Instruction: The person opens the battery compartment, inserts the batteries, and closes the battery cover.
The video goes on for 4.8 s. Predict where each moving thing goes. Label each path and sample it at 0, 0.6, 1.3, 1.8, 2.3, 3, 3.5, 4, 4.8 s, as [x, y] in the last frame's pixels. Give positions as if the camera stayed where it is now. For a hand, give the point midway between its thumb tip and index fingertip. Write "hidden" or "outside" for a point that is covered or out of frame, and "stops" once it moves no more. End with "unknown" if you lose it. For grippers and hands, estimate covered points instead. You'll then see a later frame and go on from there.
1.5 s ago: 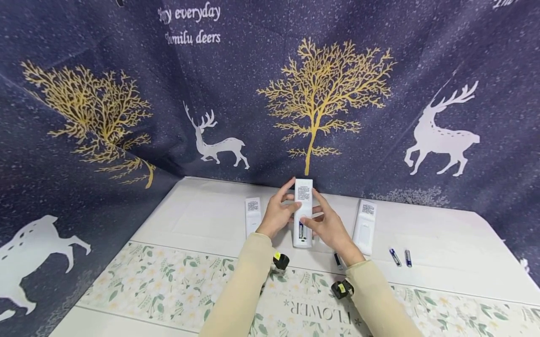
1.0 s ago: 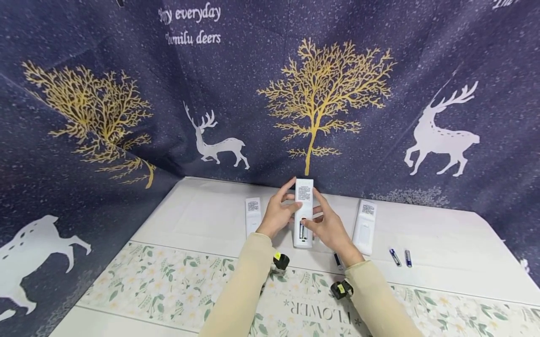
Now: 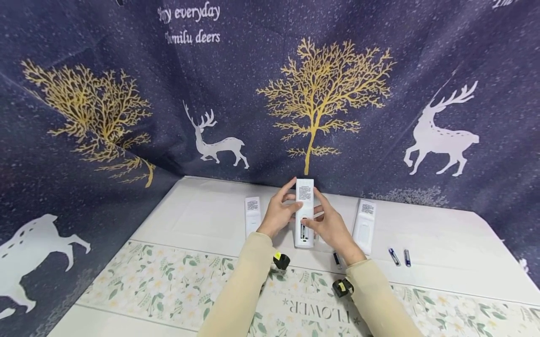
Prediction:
blue and silver battery: [336, 258] [336, 258] [336, 258] [336, 258] [336, 258] [334, 254] [332, 249] [329, 239] [318, 225]
right hand: [309, 205] [311, 206] [312, 207] [328, 217] [329, 250] [331, 262] [329, 258] [326, 243] [313, 227]

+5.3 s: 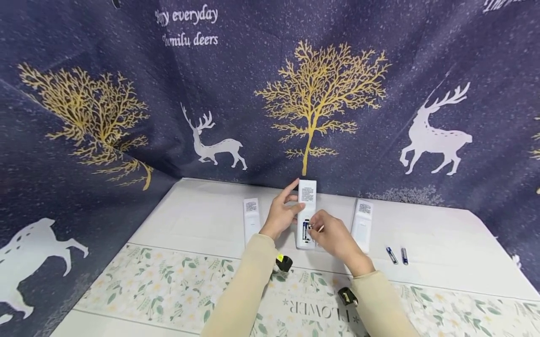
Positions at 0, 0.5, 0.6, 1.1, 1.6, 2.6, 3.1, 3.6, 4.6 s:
right hand: [311, 230] [309, 235] [309, 236] [304, 242] [310, 233] [312, 217] [313, 214] [314, 215] [321, 235]

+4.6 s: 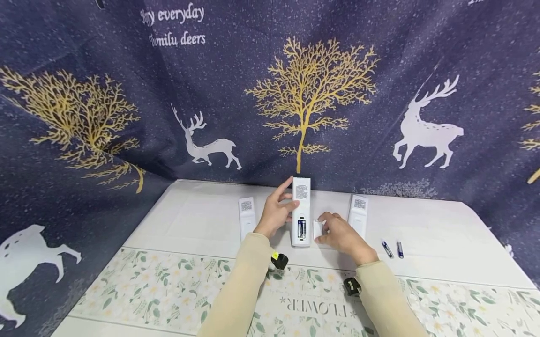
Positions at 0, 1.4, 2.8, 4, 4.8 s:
white battery cover: [318, 229] [317, 230] [303, 229] stops
right hand: [317, 232] [318, 224] [305, 224] [311, 205] [311, 206]

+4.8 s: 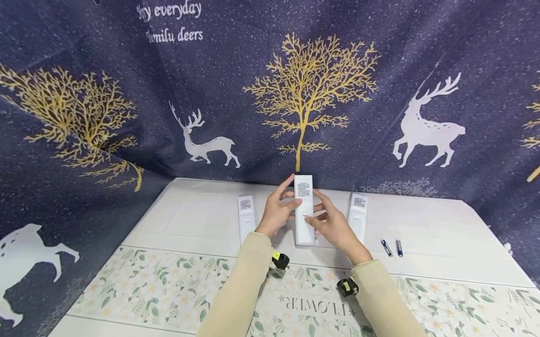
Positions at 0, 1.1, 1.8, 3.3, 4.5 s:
white remote control: [304, 211] [301, 219] [300, 222] [305, 217] [305, 217]
left hand: [296, 188] [292, 200] [294, 206] [306, 199] [344, 199]
right hand: [310, 205] [305, 219] [303, 226] [314, 220] [367, 219]

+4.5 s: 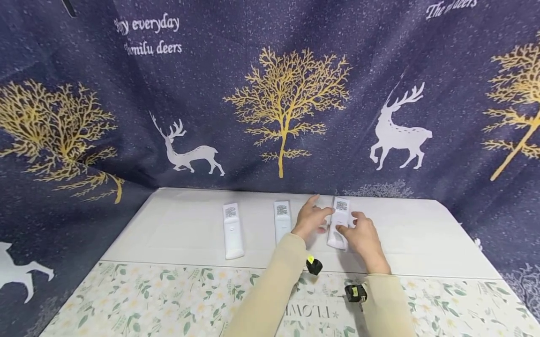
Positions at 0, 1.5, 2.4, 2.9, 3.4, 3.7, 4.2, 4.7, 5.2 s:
white remote control: [339, 224] [332, 217] [326, 214] stops
white battery cover: [338, 233] [333, 231] [331, 229] [341, 225] [345, 234] [345, 237] [343, 240] stops
right hand: [347, 221] [333, 229] [334, 225] [344, 220] [349, 229] [348, 232] [344, 234] [352, 229] [367, 236]

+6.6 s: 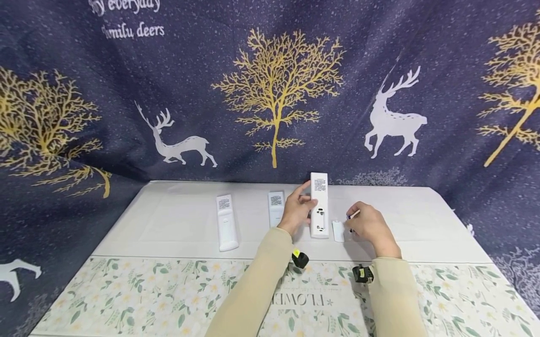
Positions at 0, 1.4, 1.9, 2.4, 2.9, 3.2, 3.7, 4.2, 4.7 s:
blue and silver battery: [353, 216] [322, 219] [318, 220] [318, 220] [318, 221] stops
right hand: [349, 222] [322, 215] [319, 213] [326, 199] [327, 199] [325, 200] stops

